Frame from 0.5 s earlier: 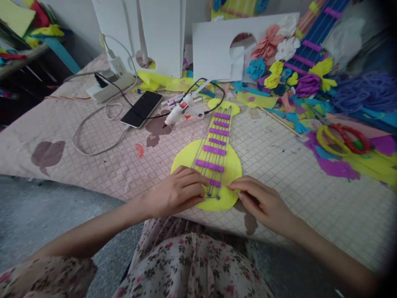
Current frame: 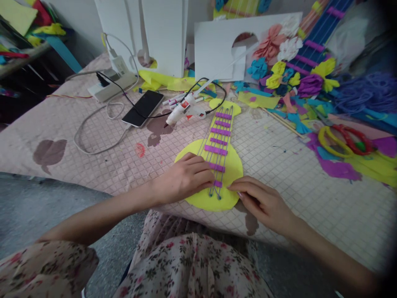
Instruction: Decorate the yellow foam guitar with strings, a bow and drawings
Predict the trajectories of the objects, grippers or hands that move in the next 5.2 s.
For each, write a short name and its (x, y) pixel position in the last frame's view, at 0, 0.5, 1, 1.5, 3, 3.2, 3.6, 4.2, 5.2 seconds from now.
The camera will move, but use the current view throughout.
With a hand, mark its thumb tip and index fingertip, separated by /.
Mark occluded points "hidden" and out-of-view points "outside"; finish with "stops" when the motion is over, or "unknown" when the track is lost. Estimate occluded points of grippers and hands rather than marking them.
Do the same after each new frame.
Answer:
left hand: (215, 185)/(214, 183) (231, 164)/(231, 169) (251, 147)/(250, 137) (242, 152)/(239, 150) (245, 141)/(232, 151) (235, 129)/(230, 141) (232, 142)/(234, 144) (216, 123)/(210, 130) (219, 127)/(207, 140)
right hand: (242, 196)/(229, 192) (251, 176)/(238, 176) (252, 137)/(252, 144) (242, 149)/(241, 146) (246, 146)/(251, 158) (275, 131)/(273, 151) (259, 136)/(254, 135) (256, 140)/(251, 142) (318, 127)/(320, 129)

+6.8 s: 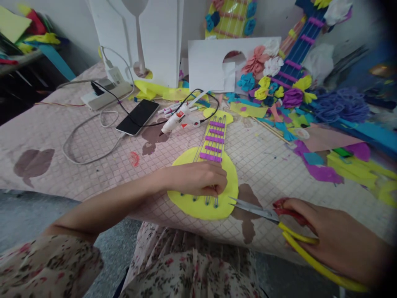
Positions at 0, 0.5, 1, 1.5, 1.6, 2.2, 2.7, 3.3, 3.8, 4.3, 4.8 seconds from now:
scissors with red and yellow handles: (279, 219) (269, 225) (266, 228) (265, 229) (265, 229) (265, 230) (264, 230) (263, 230) (286, 204) (297, 152) (295, 156)
left hand: (218, 192)/(217, 200) (230, 200)/(227, 208) (230, 198)/(228, 203) (230, 197)/(227, 201) (230, 197)/(227, 201) (230, 197)/(227, 202) (230, 196)/(228, 201) (230, 195)/(227, 201) (229, 169)/(232, 172) (248, 139)/(249, 136) (243, 149)/(243, 138)
right hand: (285, 231)/(278, 212) (275, 238)/(269, 223) (274, 247)/(269, 228) (272, 244)/(270, 229) (272, 247)/(268, 229) (272, 246)/(268, 228) (274, 248)/(267, 229) (272, 250)/(268, 229) (287, 216)/(290, 206) (293, 152)/(296, 147) (301, 120)/(290, 120)

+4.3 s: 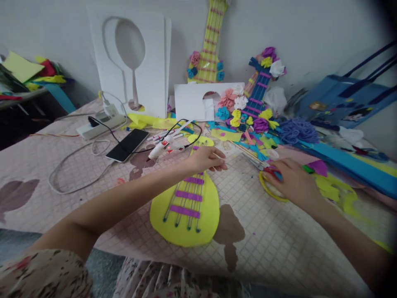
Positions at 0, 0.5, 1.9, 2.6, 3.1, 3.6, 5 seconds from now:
white hot glue gun: hidden hidden (164, 145) (230, 128) (228, 205) (221, 206) (218, 206)
left hand: (224, 162)/(224, 160) (218, 172)/(219, 162) (184, 232)/(188, 232) (181, 236)/(186, 235) (189, 245)/(194, 242) (191, 244)/(196, 241) (192, 243)/(197, 239)
right hand: (264, 172)/(266, 166) (263, 145)/(257, 145) (170, 153)/(169, 149) (227, 138)/(229, 138) (239, 216)/(234, 213) (233, 214)/(226, 212) (231, 214)/(222, 210)

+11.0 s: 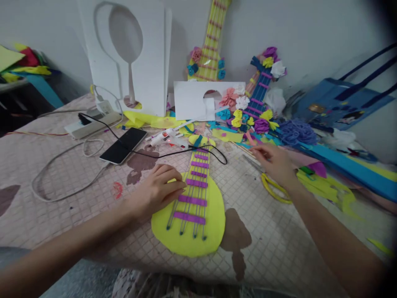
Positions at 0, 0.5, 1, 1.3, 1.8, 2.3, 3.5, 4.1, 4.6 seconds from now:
thin wooden stick: (245, 150) (249, 152) (253, 142) (271, 144) (256, 168) (233, 178) (237, 220) (233, 214) (233, 216)
left hand: (182, 189)/(187, 188) (194, 179)/(197, 180) (194, 180)/(198, 182) (196, 180)/(199, 181) (227, 180)/(229, 178) (224, 173)/(232, 166) (204, 256)/(203, 250) stops
right hand: (252, 153)/(247, 154) (255, 159)/(259, 161) (257, 149)/(256, 147) (274, 147)/(270, 146) (270, 162)/(265, 164) (244, 186)/(243, 186) (223, 225)/(225, 232) (225, 216)/(222, 224) (224, 218)/(222, 226)

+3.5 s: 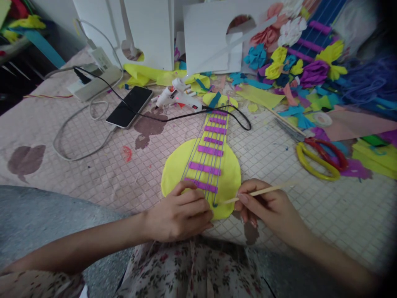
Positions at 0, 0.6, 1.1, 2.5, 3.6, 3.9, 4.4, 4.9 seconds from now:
thin wooden stick: (257, 193) (254, 187) (253, 188) (260, 190) (247, 182) (256, 180) (334, 133) (326, 123)
left hand: (212, 221)/(212, 216) (211, 220)/(212, 217) (211, 219)/(211, 216) (211, 217)/(212, 216) (210, 218)/(211, 216) (209, 219)/(211, 216) (210, 224)/(212, 220) (191, 160)/(197, 159)
right hand: (238, 196)/(239, 203) (241, 187)/(236, 194) (240, 189)/(236, 196) (249, 191)/(241, 191) (234, 182)/(231, 188) (250, 178)/(243, 183) (322, 127)/(316, 131) (321, 119)/(314, 113)

